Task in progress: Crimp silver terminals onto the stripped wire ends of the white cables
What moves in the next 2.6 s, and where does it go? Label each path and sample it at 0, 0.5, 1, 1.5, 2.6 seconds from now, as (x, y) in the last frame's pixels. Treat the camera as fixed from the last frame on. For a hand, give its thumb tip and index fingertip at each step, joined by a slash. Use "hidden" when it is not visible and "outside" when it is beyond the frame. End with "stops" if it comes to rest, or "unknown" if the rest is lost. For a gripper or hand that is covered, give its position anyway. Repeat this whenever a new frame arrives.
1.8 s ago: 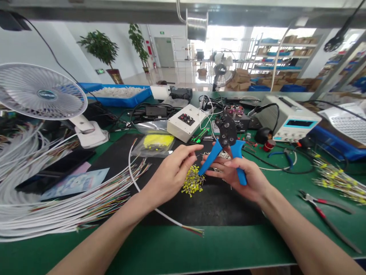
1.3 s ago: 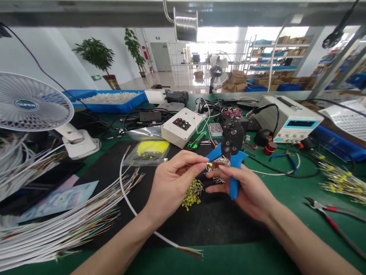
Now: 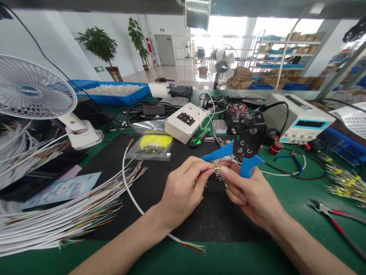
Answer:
blue-handled crimping tool: (248, 147) (212, 181) (212, 180) (210, 184) (213, 193)
yellow-collared silver terminal: (218, 169) (188, 142) (193, 146) (194, 147) (192, 153)
left hand: (209, 173)/(215, 170) (185, 147)/(188, 145) (189, 152)/(192, 150) (190, 154)/(192, 151) (192, 159)/(191, 154)
right hand: (224, 168)/(222, 168) (224, 203)/(196, 191) (225, 206)/(194, 196) (225, 214)/(191, 200) (225, 232)/(193, 219)

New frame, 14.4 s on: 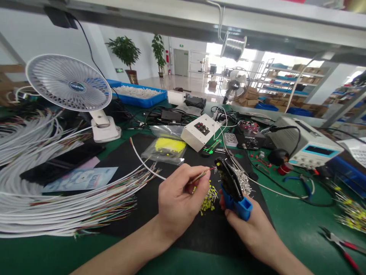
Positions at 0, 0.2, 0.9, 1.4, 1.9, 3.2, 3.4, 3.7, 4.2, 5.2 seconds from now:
blue-handled crimping tool: (234, 192) (234, 193) (233, 194) (232, 192) (234, 192) (234, 194) (234, 193) (236, 191) (237, 190) (265, 168)
white cable with stripped ends: (162, 178) (162, 179) (164, 179) (168, 179) (174, 176) (171, 179) (168, 182) (163, 188) (169, 184) (175, 202)
left hand: (205, 179)/(209, 174) (205, 179)/(209, 174) (205, 179)/(208, 175) (208, 177)/(210, 174) (213, 176)/(214, 176) (213, 180)/(216, 180) (212, 180)/(216, 180) (213, 181)/(216, 182) (211, 182)/(215, 176) (208, 223)/(208, 220)
right hand: (227, 210)/(225, 205) (227, 210)/(224, 205) (228, 211)/(222, 198) (238, 207)/(232, 181) (245, 204)/(239, 178) (242, 202)/(236, 182) (240, 200)/(234, 183) (238, 196)/(233, 185) (240, 198)/(236, 171) (253, 180)/(248, 171)

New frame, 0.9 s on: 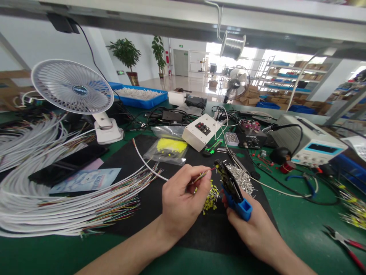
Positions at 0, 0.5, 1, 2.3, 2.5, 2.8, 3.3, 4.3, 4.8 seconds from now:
blue-handled crimping tool: (234, 193) (233, 192) (235, 191) (236, 193) (236, 192) (237, 190) (238, 190) (266, 167) (265, 174)
white cable with stripped ends: (165, 179) (168, 180) (170, 177) (169, 179) (168, 181) (166, 185) (168, 182) (173, 200) (171, 204)
left hand: (206, 178)/(209, 174) (209, 176)/(211, 173) (214, 176)/(215, 176) (214, 180)/(217, 179) (213, 180)/(217, 180) (214, 181)/(217, 181) (212, 181)/(216, 176) (210, 222)/(210, 219) (225, 160)/(221, 158)
right hand: (230, 210)/(224, 198) (240, 206)/(233, 180) (246, 203)/(240, 177) (243, 201)/(237, 181) (241, 199)/(235, 182) (240, 195)/(235, 184) (241, 198)/(237, 170) (254, 179)/(250, 170) (262, 202)/(245, 176)

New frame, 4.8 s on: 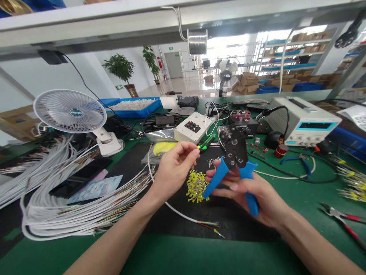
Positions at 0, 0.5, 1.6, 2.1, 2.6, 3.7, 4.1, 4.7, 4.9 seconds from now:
blue-handled crimping tool: (237, 160) (222, 185) (217, 189) (215, 189) (225, 190) (223, 181) stops
yellow-collared silver terminal: (199, 147) (198, 150) (202, 156) (200, 156) (200, 164) hidden hidden hidden hidden
left hand: (199, 153)/(198, 152) (198, 154)/(199, 153) (198, 160)/(201, 160) (197, 161)/(201, 160) (197, 162)/(199, 157) (197, 170)/(199, 173) stops
right hand: (233, 187)/(219, 166) (236, 225)/(198, 202) (234, 230)/(195, 213) (233, 225)/(200, 218) (230, 220)/(214, 205) (239, 188)/(228, 170) (239, 188)/(228, 169) (240, 188)/(229, 170) (238, 189)/(228, 173)

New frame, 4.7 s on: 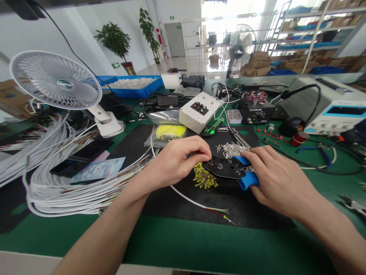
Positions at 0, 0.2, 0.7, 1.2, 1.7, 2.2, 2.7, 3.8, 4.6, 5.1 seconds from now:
blue-handled crimping tool: (235, 170) (234, 170) (262, 142) (262, 143) (261, 142) (259, 142) (256, 142) (269, 143) (234, 164) (233, 165)
white cable with stripped ends: (173, 187) (173, 187) (169, 182) (170, 183) (174, 172) (173, 168) (171, 169) (178, 174) (159, 161) (161, 162)
yellow-collared silver terminal: (226, 218) (226, 218) (226, 218) (228, 215) (238, 171) (240, 166) (238, 164) (237, 163) (193, 131) (193, 130)
yellow-collared silver terminal: hidden hidden (248, 108) (248, 111) (249, 109) (249, 110) (247, 111) (264, 104) (215, 135) (212, 138)
left hand: (207, 156)/(210, 161) (208, 155)/(211, 160) (218, 213)/(216, 209) (217, 210)/(214, 207) (230, 178)/(226, 179) (233, 169)/(232, 168) (232, 165)/(232, 166) (235, 168)/(238, 163) (202, 146)/(203, 145) (204, 146)/(206, 144)
right hand: (255, 177)/(243, 157) (253, 178)/(242, 160) (254, 156)/(261, 153) (249, 156)/(253, 170) (245, 160)/(249, 169) (243, 161)/(246, 169) (240, 161)/(243, 168) (241, 164)/(241, 160) (225, 180)/(228, 186) (225, 179)/(233, 186)

